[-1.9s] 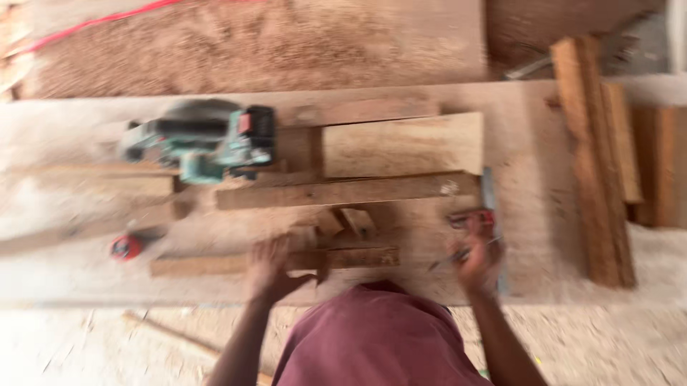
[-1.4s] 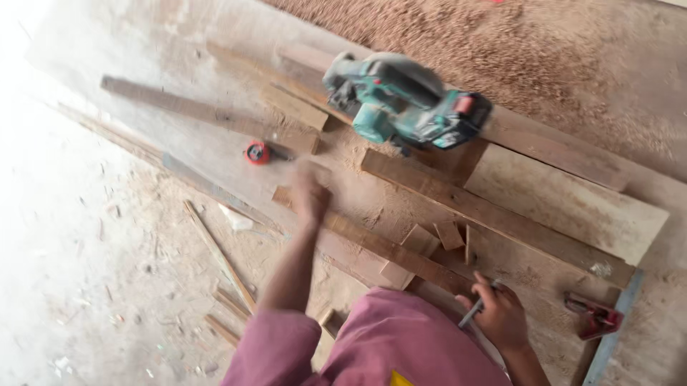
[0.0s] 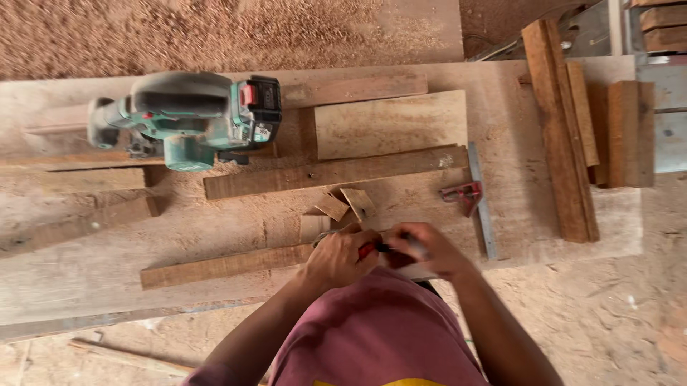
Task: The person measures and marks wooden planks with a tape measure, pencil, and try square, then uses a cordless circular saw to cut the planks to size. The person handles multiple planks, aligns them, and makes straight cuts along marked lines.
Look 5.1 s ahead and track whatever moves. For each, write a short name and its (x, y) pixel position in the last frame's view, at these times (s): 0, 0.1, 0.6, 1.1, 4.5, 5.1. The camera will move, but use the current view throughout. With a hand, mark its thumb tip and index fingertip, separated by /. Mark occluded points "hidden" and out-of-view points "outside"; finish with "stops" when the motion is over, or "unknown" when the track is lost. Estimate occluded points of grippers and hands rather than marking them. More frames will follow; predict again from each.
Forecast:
red tape measure: (365, 251) (357, 247) (233, 209) (235, 198) (210, 199) (212, 199)
grey pencil: (413, 244) (439, 242) (487, 158) (482, 155) hidden hidden
left hand: (371, 250)/(374, 238) (362, 245)/(363, 238) (245, 207)/(239, 210) (245, 194)/(240, 196) (199, 194)/(206, 192) (196, 192)/(204, 193)
right hand: (391, 242)/(390, 244) (412, 234)/(415, 238) (473, 153)/(473, 154) (468, 148)/(474, 147) unknown

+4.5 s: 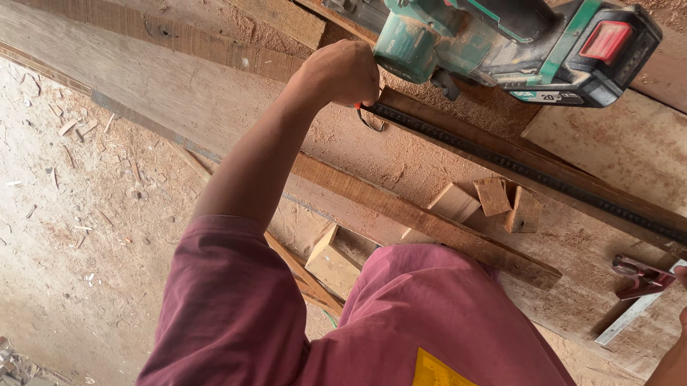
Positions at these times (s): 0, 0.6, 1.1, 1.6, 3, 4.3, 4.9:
stack of brown wooden planks: (537, 166) (537, 166) (537, 166) (537, 166) (537, 166) outside outside
red tape measure: (363, 102) (365, 103) (357, 98) (379, 201) (516, 89) stops
grey pencil: hidden hidden hidden (519, 295) (668, 261) outside outside
left hand: (362, 96)/(369, 97) (360, 90)/(365, 96) (361, 91)/(349, 100) (403, 201)/(409, 187) (355, 102)/(344, 125) (544, 131)/(494, 97) (624, 67)/(564, 23)

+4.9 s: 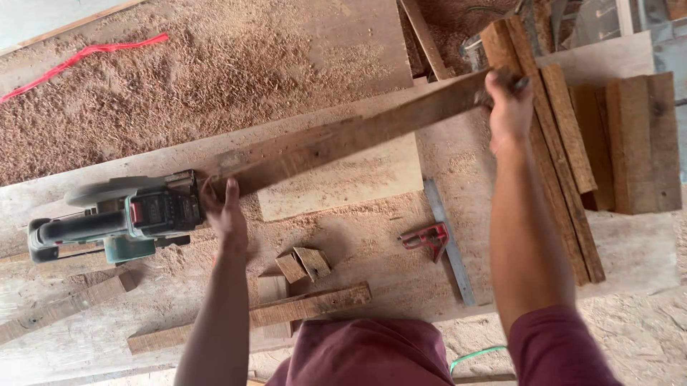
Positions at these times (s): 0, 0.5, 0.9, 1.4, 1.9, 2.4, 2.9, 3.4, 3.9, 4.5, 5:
stack of brown wooden planks: (354, 134) (308, 92) (277, 66) stops
long reddish-brown plank: (547, 150) (547, 150) (547, 150) (536, 144) (478, 185) (295, 274) (287, 245) (293, 243) (293, 238) (295, 234) (290, 232)
grey pencil: (517, 85) (449, 53) (453, 80) (554, 227) (560, 301) (398, 283) (365, 245) (417, 222) (420, 209) (415, 221) (415, 229)
left hand: (234, 173)/(205, 170) (187, 100)/(156, 120) (165, 127)/(156, 156) (338, 193)/(323, 177) (390, 256)/(404, 231) (169, 265)/(179, 256) (161, 274)/(150, 265) (170, 271)/(176, 265) (178, 264)/(166, 266) (180, 265)/(179, 267) (165, 254)/(161, 257)
right hand: (489, 68)/(503, 66) (423, 38)/(431, 52) (439, 74)/(470, 74) (531, 211)/(589, 219) (527, 286)/(566, 284) (381, 275)/(388, 258) (349, 242)/(360, 222) (400, 213)/(424, 217) (403, 203)/(432, 203) (395, 210)/(426, 219) (397, 213)/(425, 220)

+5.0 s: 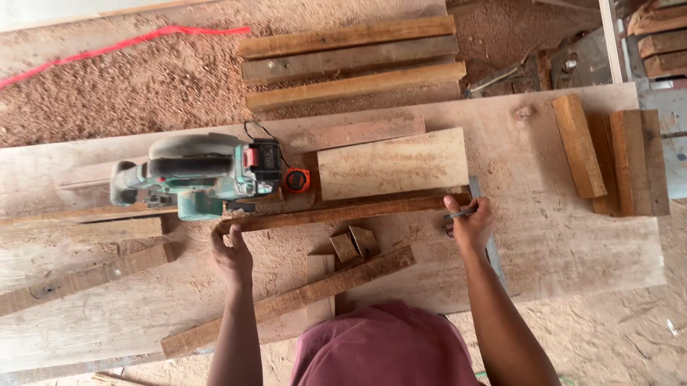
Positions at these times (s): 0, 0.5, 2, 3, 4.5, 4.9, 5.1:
long reddish-brown plank: (346, 211) (345, 208) (343, 208) (363, 213) (353, 83) hidden hidden
narrow rough-sawn plank: (290, 301) (290, 301) (290, 301) (290, 301) (298, 301) (369, 279) (366, 279)
grey pencil: (462, 214) (460, 209) (454, 212) (464, 234) (403, 268) (482, 279) (469, 277)
left hand: (234, 216)/(225, 220) (224, 216)/(211, 218) (239, 214)/(200, 212) (321, 214)/(318, 215) (380, 135)/(349, 122) (277, 323)/(244, 271) (287, 314)/(259, 268)
right hand: (448, 199)/(469, 208) (443, 198)/(468, 208) (442, 192)/(468, 198) (443, 224)/(480, 203) (394, 275)/(390, 261) (475, 280)/(473, 260) (464, 277)/(471, 257)

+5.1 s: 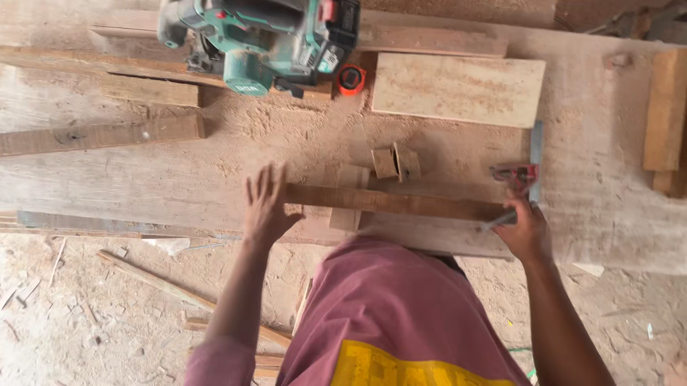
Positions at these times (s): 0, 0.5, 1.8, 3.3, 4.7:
narrow rough-sawn plank: (392, 203) (376, 198) (277, 175) (264, 188) (255, 188)
grey pencil: (500, 221) (521, 221) (381, 236) (444, 155) (457, 202)
small wood offcuts: (395, 163) (395, 163) (395, 163) (441, 155) (444, 161)
left hand: (306, 217)/(288, 163) (304, 205)/(300, 176) (296, 196)/(294, 178) (310, 206)/(298, 166) (331, 225)/(324, 166)
right hand: (494, 221)/(510, 201) (516, 216)/(528, 216) (368, 229)/(383, 226) (420, 152)/(452, 143) (451, 190)/(477, 173)

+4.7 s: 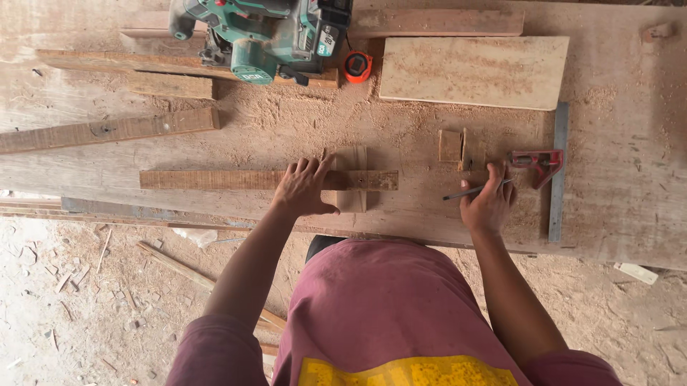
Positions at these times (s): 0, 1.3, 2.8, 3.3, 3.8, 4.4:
narrow rough-sawn plank: (269, 180) (263, 184) (265, 183) (261, 186) (252, 188) (246, 190)
teal cordless circular saw: (261, 32) (261, 32) (272, 28) (297, 47) (399, 233) (368, 242)
pale wooden block: (351, 179) (344, 179) (328, 175) stops
left hand: (337, 215)/(330, 154) (322, 198)/(323, 166) (322, 196)/(314, 164) (324, 198)/(317, 164) (321, 201)/(313, 163) (317, 198)/(309, 177)
right hand: (464, 179)/(491, 160) (327, 209)/(364, 189) (246, 28)/(270, 15) (266, 47)/(286, 49) (400, 245)/(397, 250) (363, 267)/(366, 270)

